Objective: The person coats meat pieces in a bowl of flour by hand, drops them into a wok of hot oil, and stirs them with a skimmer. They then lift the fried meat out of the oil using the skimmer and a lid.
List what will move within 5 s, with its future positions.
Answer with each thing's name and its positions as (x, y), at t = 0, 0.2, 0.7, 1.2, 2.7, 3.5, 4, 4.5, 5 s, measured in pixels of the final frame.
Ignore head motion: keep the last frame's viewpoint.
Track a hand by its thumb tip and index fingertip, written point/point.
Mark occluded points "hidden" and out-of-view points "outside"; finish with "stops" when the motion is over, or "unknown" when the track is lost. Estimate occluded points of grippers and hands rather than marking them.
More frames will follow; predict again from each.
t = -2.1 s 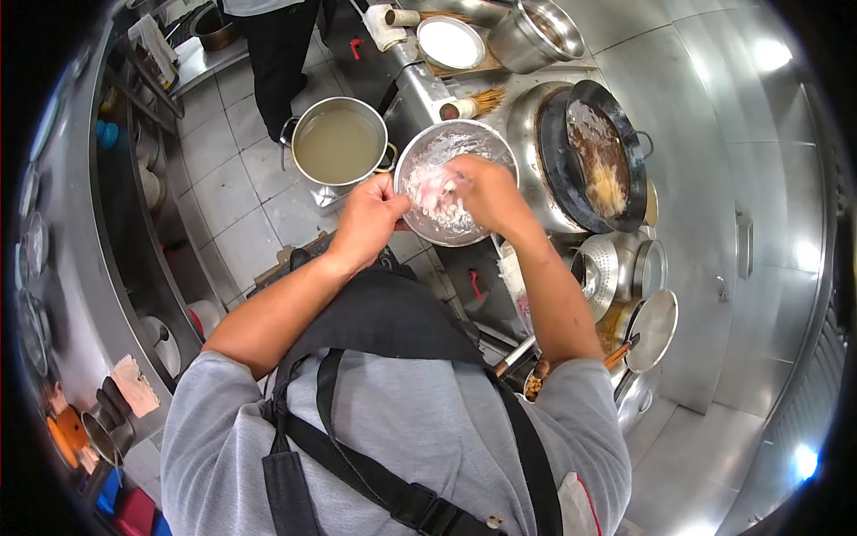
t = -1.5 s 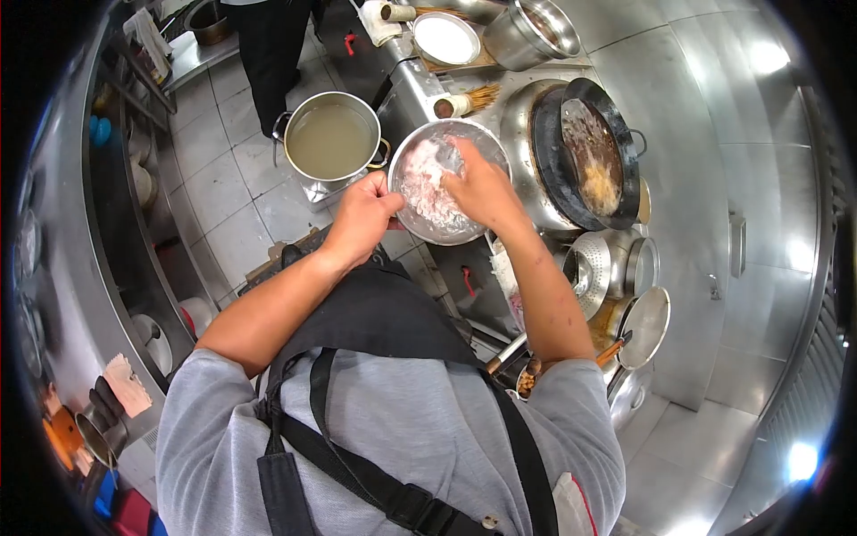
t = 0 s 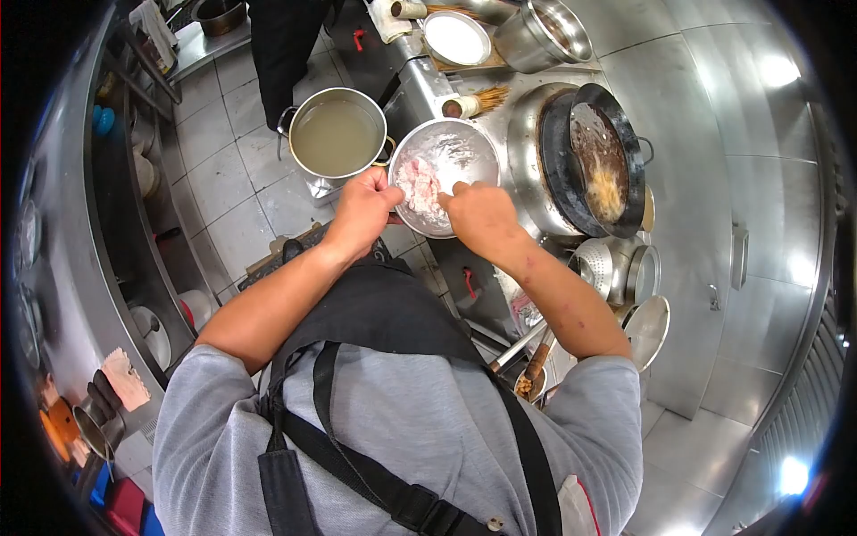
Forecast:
steel flour bowl: (445, 177) (444, 175) (450, 169) (462, 176) (450, 166) (460, 173) (463, 161) (442, 156) (444, 162)
floured meat piece: hidden hidden (492, 164) (611, 177) hidden hidden hidden hidden hidden
floured meat piece: hidden hidden hidden hidden (501, 148) (610, 164) hidden hidden hidden
left hand: (403, 190)/(390, 194) (400, 188)/(389, 190) (408, 185)/(409, 181) (412, 190)/(418, 183) (407, 182)/(394, 187) (412, 179)/(406, 183) (417, 178)/(408, 181) (397, 174)/(387, 180) (401, 177)/(391, 185)
right hand: (459, 210)/(452, 203) (468, 200)/(456, 187) (505, 148)/(479, 146) (606, 173)/(607, 175) (525, 120)/(505, 120) (605, 170)/(616, 163) (512, 180)/(518, 156) (463, 143)/(461, 120) (474, 159)/(483, 147)

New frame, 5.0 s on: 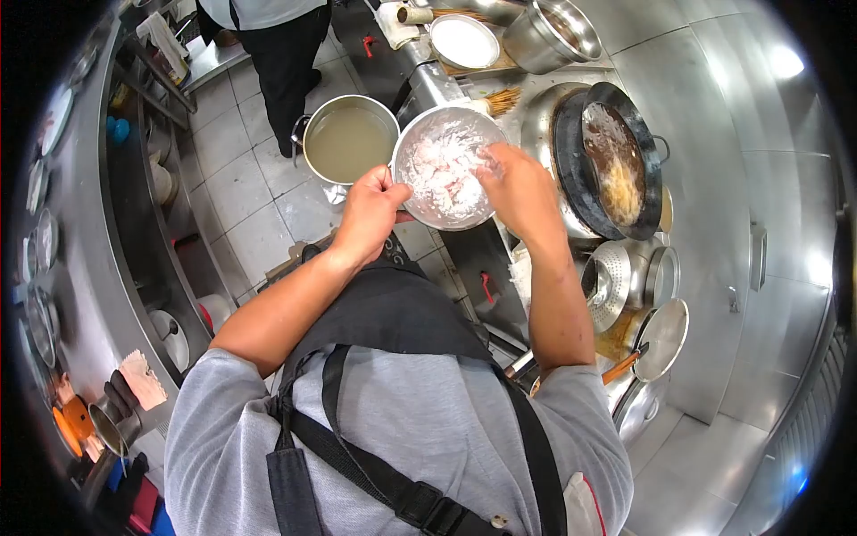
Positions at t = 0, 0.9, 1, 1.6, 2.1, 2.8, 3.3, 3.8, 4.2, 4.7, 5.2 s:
floured meat piece: hidden (477, 143) (454, 164) (471, 190) (484, 145) (499, 145) (492, 152) (486, 157) (495, 148) (505, 208) (533, 202)
left hand: (410, 184)/(400, 192) (415, 189)/(403, 194) (415, 189)/(404, 195) (411, 186)/(403, 191) (408, 193)/(395, 201) (410, 193)/(398, 199) (406, 196)/(398, 199) (410, 199)/(401, 202) (406, 200)/(399, 202) (398, 201)/(392, 203) (404, 191)/(408, 183)
right hand: (482, 164)/(491, 151) (483, 155)/(488, 154) (479, 160)/(484, 154) (501, 189)/(495, 176) (490, 158)/(496, 142) (499, 158)/(501, 148) (509, 149)/(516, 135) (498, 155)/(506, 139) (490, 156)/(487, 152) (516, 205)/(511, 195) (534, 246)/(508, 216)

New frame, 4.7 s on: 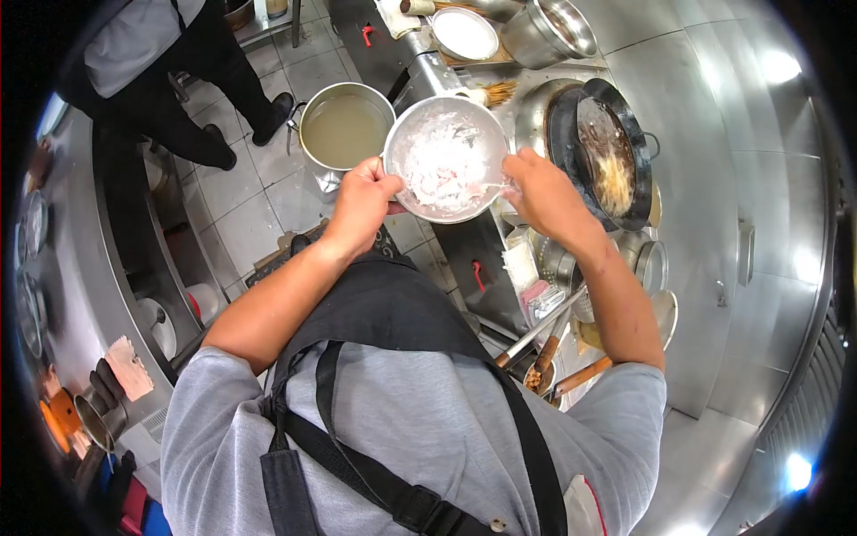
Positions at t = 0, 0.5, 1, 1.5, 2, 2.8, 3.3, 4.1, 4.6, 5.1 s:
steel flour bowl: (446, 159) (454, 146) (463, 139) (477, 135) (496, 152) (354, 130) (354, 135) (389, 150) (411, 168) (440, 173)
floured meat piece: (506, 188) (533, 183) (556, 180) (621, 167) hidden hidden hidden hidden hidden hidden
floured meat piece: hidden hidden hidden hidden hidden (385, 111) (401, 110) (426, 125) (632, 167) (619, 199)
left hand: (401, 179)/(395, 180) (407, 168)/(412, 161) (418, 159)/(422, 147) (434, 155)/(438, 145) (449, 170)/(442, 172) (306, 161)/(292, 170) (309, 165)/(297, 172) (346, 181)/(336, 186) (360, 191)/(363, 185) (388, 191)/(389, 187)
right hand: (517, 186)/(512, 175) (533, 227)/(507, 198) (570, 157)/(572, 158) (619, 172)/(626, 160) (626, 184)/(635, 172) (389, 104)/(387, 92) (403, 110)/(401, 85) (449, 111)/(444, 93) (667, 160)/(670, 152) (630, 181)/(634, 167)

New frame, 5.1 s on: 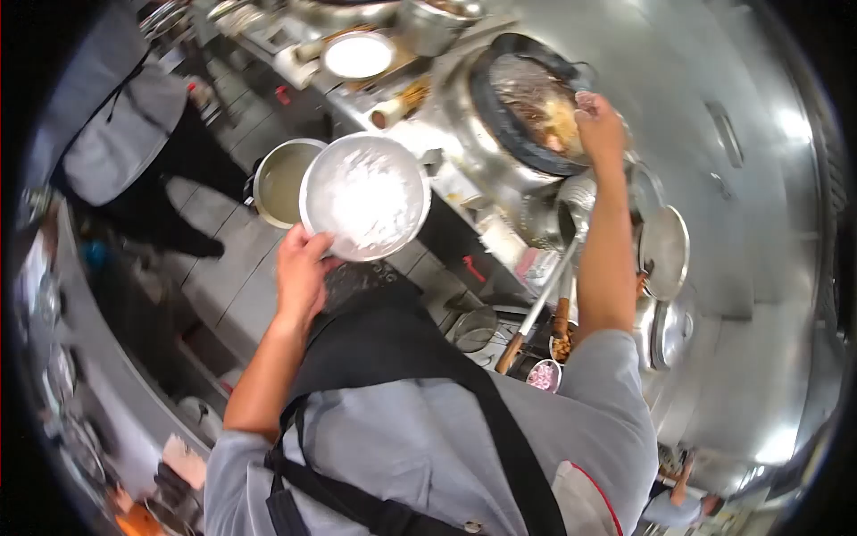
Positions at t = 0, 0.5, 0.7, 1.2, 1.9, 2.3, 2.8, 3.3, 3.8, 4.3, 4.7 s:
steel flour bowl: (364, 196) (317, 201) (307, 198) (315, 192) (315, 199) (323, 200) (317, 201) (291, 218) (303, 219) (403, 186) (413, 183)
floured meat piece: hidden (333, 175) (326, 172) (321, 203) (320, 189) (315, 198) (312, 188) (309, 204) (300, 223) (371, 178) (553, 117)
left hand: (326, 232)/(326, 228) (293, 239)/(283, 253) (284, 239)/(276, 251) (291, 234)/(281, 248) (293, 237)/(285, 251) (297, 239)/(287, 256) (295, 241)/(287, 257) (280, 256)/(273, 272) (289, 257)/(281, 273) (364, 220)/(364, 219) (375, 217)/(375, 212)
right hand: (556, 116)/(556, 100) (332, 183)/(331, 172) (322, 178)/(319, 172) (324, 213)/(327, 203) (328, 189)/(325, 170) (320, 200)/(314, 193) (306, 175)/(304, 160) (285, 164)/(284, 171) (287, 161)/(298, 199) (383, 185)/(379, 158) (547, 120)/(553, 113)

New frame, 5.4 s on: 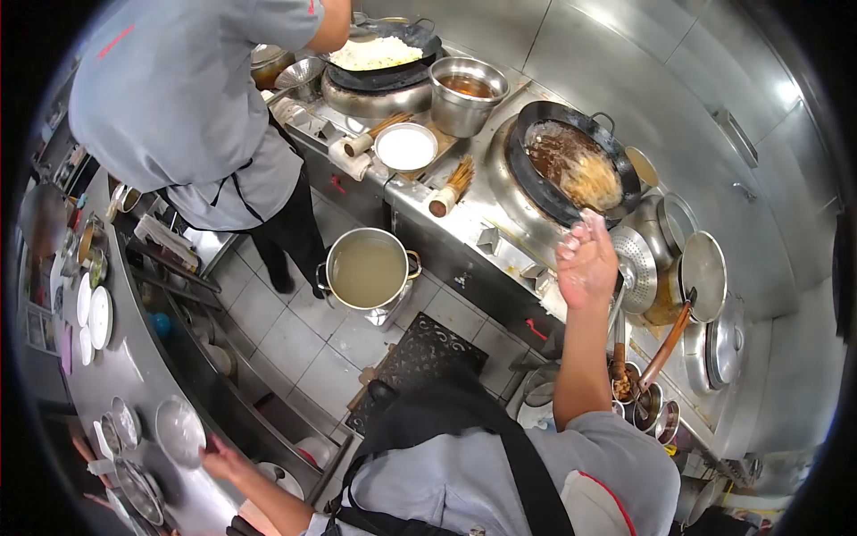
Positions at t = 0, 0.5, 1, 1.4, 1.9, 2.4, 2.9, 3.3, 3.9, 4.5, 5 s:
mesh skimmer with wooden handle: (696, 288) (696, 288) (696, 288) (696, 297) (652, 207) (587, 184) (594, 184) (588, 184) (590, 183) (587, 183) (595, 184)
left hand: (197, 444)/(204, 437) (223, 350)/(233, 347) (636, 346)/(630, 340) (680, 364)/(674, 369) (627, 271)/(625, 257) (551, 238)/(545, 232) (562, 244)/(532, 241) (553, 261)/(518, 246) (556, 258)/(524, 245) (552, 263)/(526, 252) (565, 236)/(546, 233)
right hand: (601, 222)/(591, 215) (619, 257)/(621, 253) (710, 379)/(709, 366) (688, 503)/(696, 487) (697, 456)/(700, 438) (688, 293)/(690, 288) (696, 246)/(698, 248) (665, 220)/(665, 222) (668, 221)/(666, 222) (667, 209)/(669, 209) (658, 221)/(657, 216)

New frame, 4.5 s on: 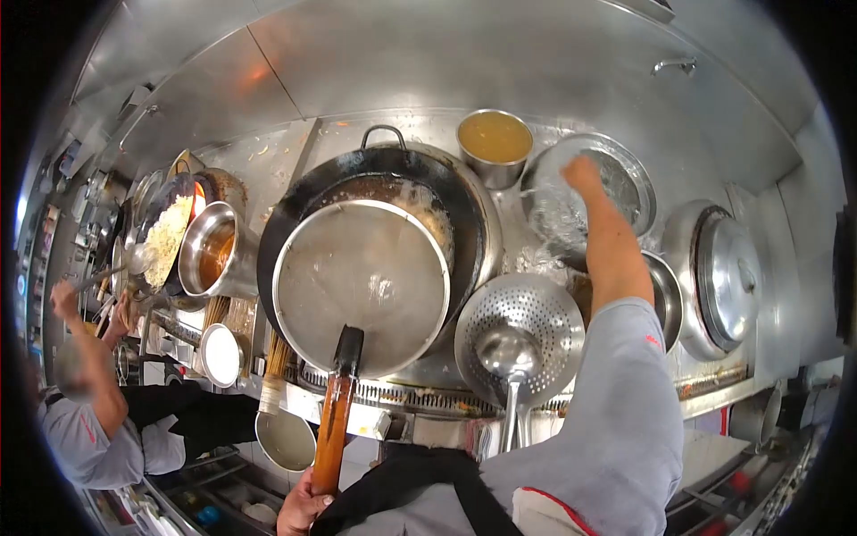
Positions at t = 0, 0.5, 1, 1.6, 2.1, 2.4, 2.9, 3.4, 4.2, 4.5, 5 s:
mesh skimmer with wooden handle: (352, 331) (345, 351) (318, 341) (332, 366) (336, 391) (341, 399) (345, 410) (341, 410) (233, 346) (238, 262) (334, 288)
blue cloth: (507, 535) (507, 535) (507, 535) (518, 512) (504, 530) (504, 530) (504, 530) (504, 530) (504, 530) (508, 524) outside
left hand: (333, 498)/(325, 467) (305, 500)/(313, 467) (262, 491)/(269, 470) (289, 512)/(291, 493) outside/(323, 517) outside/(332, 523) outside/(334, 526) outside/(330, 527) (258, 495)/(253, 483) (241, 416)/(234, 398) (289, 427)/(291, 412)
right hand: (568, 171)/(572, 166) (543, 238)/(542, 224) outside (512, 508)/(521, 502) (476, 509)/(476, 503) (475, 446)/(471, 452) (462, 417)/(458, 425) (465, 415)/(462, 422) (465, 486)/(467, 486) (501, 502)/(501, 496) (500, 526)/(493, 525)

